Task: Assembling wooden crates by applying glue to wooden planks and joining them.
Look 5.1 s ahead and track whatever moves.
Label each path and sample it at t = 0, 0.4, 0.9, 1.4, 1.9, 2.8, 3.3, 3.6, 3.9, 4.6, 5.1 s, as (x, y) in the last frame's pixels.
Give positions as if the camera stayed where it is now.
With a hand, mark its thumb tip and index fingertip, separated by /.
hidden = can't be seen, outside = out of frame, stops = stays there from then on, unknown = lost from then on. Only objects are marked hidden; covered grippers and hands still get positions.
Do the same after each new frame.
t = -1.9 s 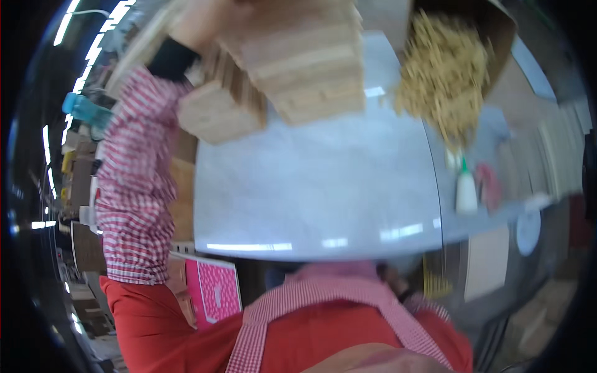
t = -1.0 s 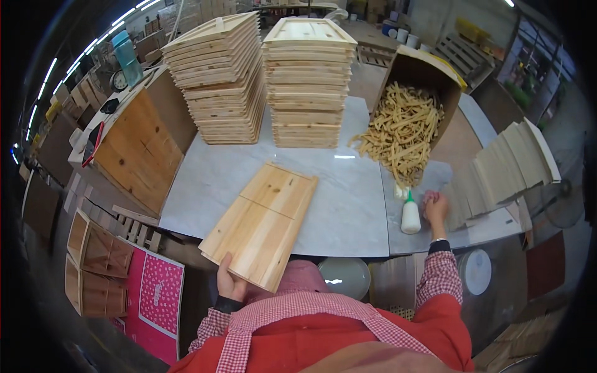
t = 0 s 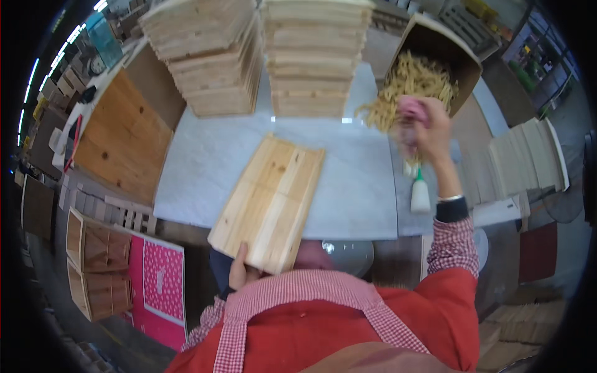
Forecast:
light wooden panel: (270, 201) (267, 202) (263, 204) (244, 220) (241, 207) (244, 211) stops
light wooden panel: hidden hidden hidden (296, 235) (297, 224) (282, 216) (280, 213) (277, 216) (274, 217) (271, 220) (267, 229)
white glue bottle with green nozzle: (420, 195) (420, 195) (420, 195) (420, 195) (418, 187) (317, 143) (302, 135) (333, 150) (327, 147) (294, 151) (289, 167)
pink rag: (411, 117) (447, 195) (442, 203) stops
left hand: (244, 247)/(252, 241) (246, 239)/(253, 236) (249, 245)/(256, 242) (237, 260)/(241, 254) (224, 245)/(230, 240) (231, 250)/(232, 242) (231, 251)/(231, 243) (231, 250)/(232, 242) (232, 250)/(232, 242) (234, 250)/(233, 241) (234, 248)/(237, 239)
right hand: (417, 118)/(416, 101) (449, 191)/(453, 185) (299, 149)/(306, 135) (271, 169)/(276, 156) (411, 187)/(425, 182) (322, 136)/(332, 138) (301, 131)/(320, 124) (332, 145)/(350, 135) (329, 141)/(346, 135) (294, 146)/(311, 132) (293, 159)/(308, 155)

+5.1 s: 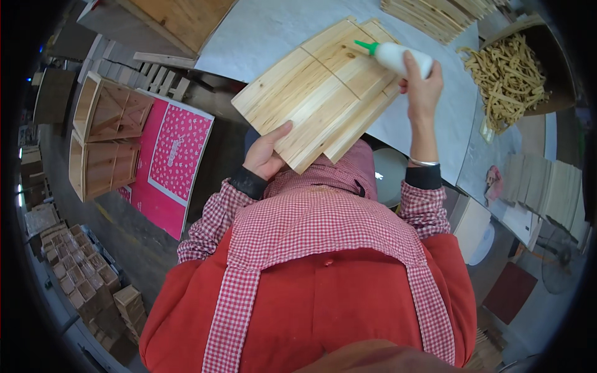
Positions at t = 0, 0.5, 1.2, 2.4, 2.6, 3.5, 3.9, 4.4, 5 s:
light wooden panel: (312, 91) (307, 95) (313, 93) (318, 86) (315, 85) (316, 86) (320, 77) (317, 77) (314, 73)
light wooden panel: (366, 112) (353, 122) (364, 119) (382, 117) stops
white glue bottle with green nozzle: (400, 60) (338, 57) (408, 118) (419, 106) (405, 116) (360, 161) (384, 153) (414, 102) (430, 126)
left hand: (290, 126)/(291, 118) (291, 125)/(294, 116) (288, 122)/(289, 116) (279, 111)/(283, 108) (282, 106)/(286, 103) (289, 99)/(291, 94) (278, 98)/(286, 92) (276, 100)/(284, 95) (265, 105)/(274, 99)
right hand: (405, 55)/(414, 61) (337, 55)/(360, 47) (414, 112)/(427, 107) (431, 101)/(428, 105) (418, 110)/(416, 112) (372, 156)/(381, 144) (395, 151)/(398, 140) (419, 97)/(426, 98) (440, 130)/(436, 122)

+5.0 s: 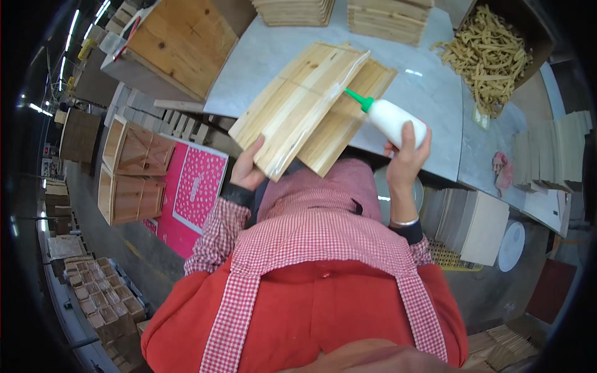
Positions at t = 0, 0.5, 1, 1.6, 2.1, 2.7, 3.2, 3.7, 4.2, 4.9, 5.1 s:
light wooden panel: (298, 105) outside hidden hidden hidden hidden hidden hidden hidden outside outside
light wooden panel: (343, 119) (343, 119) (343, 119) (316, 116) (324, 113) (328, 106) (327, 106) (320, 111) (314, 101) (258, 91) (258, 91)
white glue bottle with green nozzle: (394, 121) (446, 141) (433, 137) (342, 81) (394, 120) (429, 95) (419, 100) (379, 157) (368, 160) (413, 116) (418, 124)
left hand: (259, 138)/(269, 134) outside outside (277, 151)/(286, 154) (304, 140)/(314, 139) (296, 136)/(307, 136) (295, 136)/(305, 135) (300, 122)/(311, 119) (290, 116)/(298, 110) outside outside
right hand: (409, 124)/(408, 120) (464, 156)/(460, 146) (450, 143)/(444, 138) (341, 78)/(359, 71) (395, 116)/(411, 109) (439, 92)/(437, 101) (428, 95)/(429, 103) (391, 147)/(397, 145) (382, 157)/(388, 149) (432, 120)/(426, 116) (438, 126)/(430, 122)

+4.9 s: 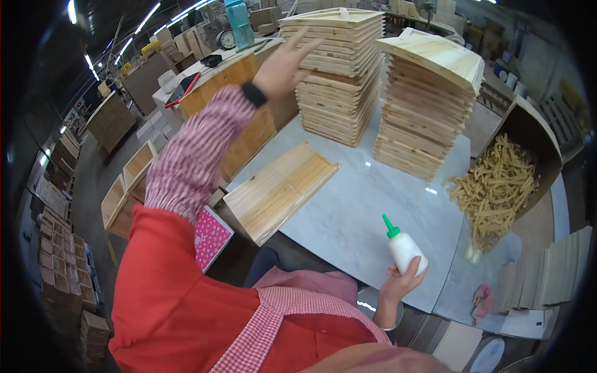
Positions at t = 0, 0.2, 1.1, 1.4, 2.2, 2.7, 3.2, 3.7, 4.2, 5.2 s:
knotty light wooden panel: (332, 17) (355, 13) (252, 67) (271, 182) (347, 244) (348, 245) (337, 249) (341, 250) (348, 252) (338, 251)
white glue bottle with green nozzle: (406, 252) (409, 258) (431, 274) (443, 278) (405, 197) (429, 217) (377, 224) (398, 250) (443, 265) (450, 262)
left hand: (306, 73)/(321, 49) (340, 35)/(366, 25) (231, 35)/(232, 30) (223, 196)/(234, 184) (300, 272)/(299, 276) (299, 272)/(294, 276) (300, 271)/(296, 274) (301, 270)/(298, 274) (319, 265)/(324, 272) (317, 268)/(331, 259)
right hand: (421, 258)/(418, 251) (425, 264)/(421, 257) (446, 286)/(435, 272) (458, 294)/(447, 273) (409, 195)/(422, 194) (430, 213)/(444, 207) (379, 222)/(396, 216) (401, 249)/(415, 240) (440, 274)/(454, 265) (449, 275)/(453, 269)

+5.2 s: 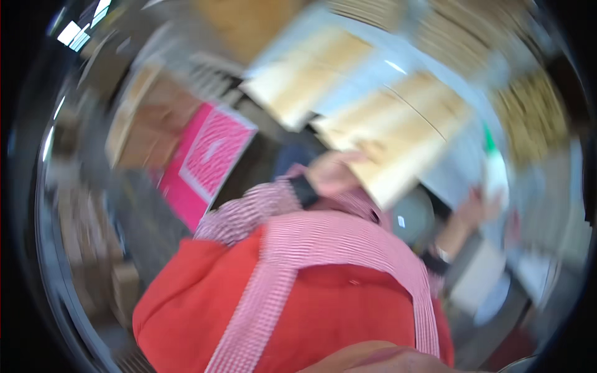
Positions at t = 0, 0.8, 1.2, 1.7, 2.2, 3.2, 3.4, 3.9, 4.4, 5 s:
knotty light wooden panel: (396, 135) (398, 133) (399, 132) (394, 117) (396, 112) (395, 109) (387, 97) outside hidden hidden
tan wooden panel: hidden (393, 177) (393, 177) (393, 177) (393, 177) (393, 177) (393, 177) (393, 177) (393, 177) (388, 137)
white glue bottle with green nozzle: (494, 177) (502, 149) (491, 160) (460, 189) (447, 194) (489, 139) (483, 154) (489, 176) (475, 142) (460, 100)
right hand: (493, 191)/(495, 186) (512, 149)/(509, 155) (503, 160)/(501, 163) (476, 189)/(477, 184) (462, 193)/(470, 183) (502, 139)/(502, 142) (498, 156)/(498, 152) (503, 184)/(499, 175) (484, 143)/(484, 147) (464, 97)/(477, 97)

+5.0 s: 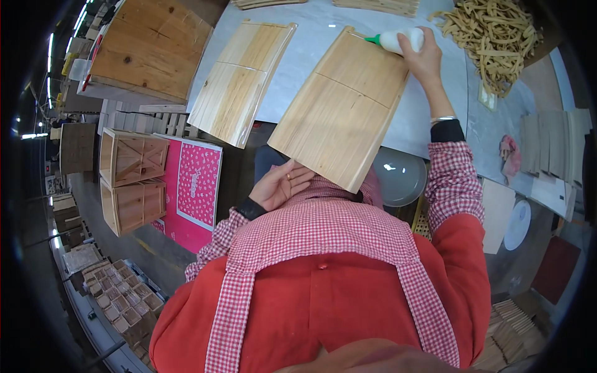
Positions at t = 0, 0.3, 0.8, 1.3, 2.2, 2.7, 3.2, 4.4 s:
tan wooden panel: (341, 107) (343, 109) (341, 112) (341, 113) (341, 105) (337, 94) (330, 99) (336, 95)
white glue bottle with green nozzle: (398, 40) (440, 69) (359, 76) (424, 119) (452, 66) (439, 99) (410, 160) (434, 85)
left hand: (291, 162)/(305, 164) (312, 152)/(326, 150) (327, 158)/(338, 152) (325, 156)/(334, 149) (305, 150)/(317, 141) (304, 135)/(317, 127) (310, 116)/(322, 109) (301, 137)/(311, 126)
right hand: (400, 36)/(417, 30) (440, 63)/(455, 57) (362, 72)/(378, 60) (427, 115)/(441, 105) (462, 62)/(464, 70) (450, 93)/(452, 95) (420, 156)/(427, 141) (443, 80)/(451, 83)

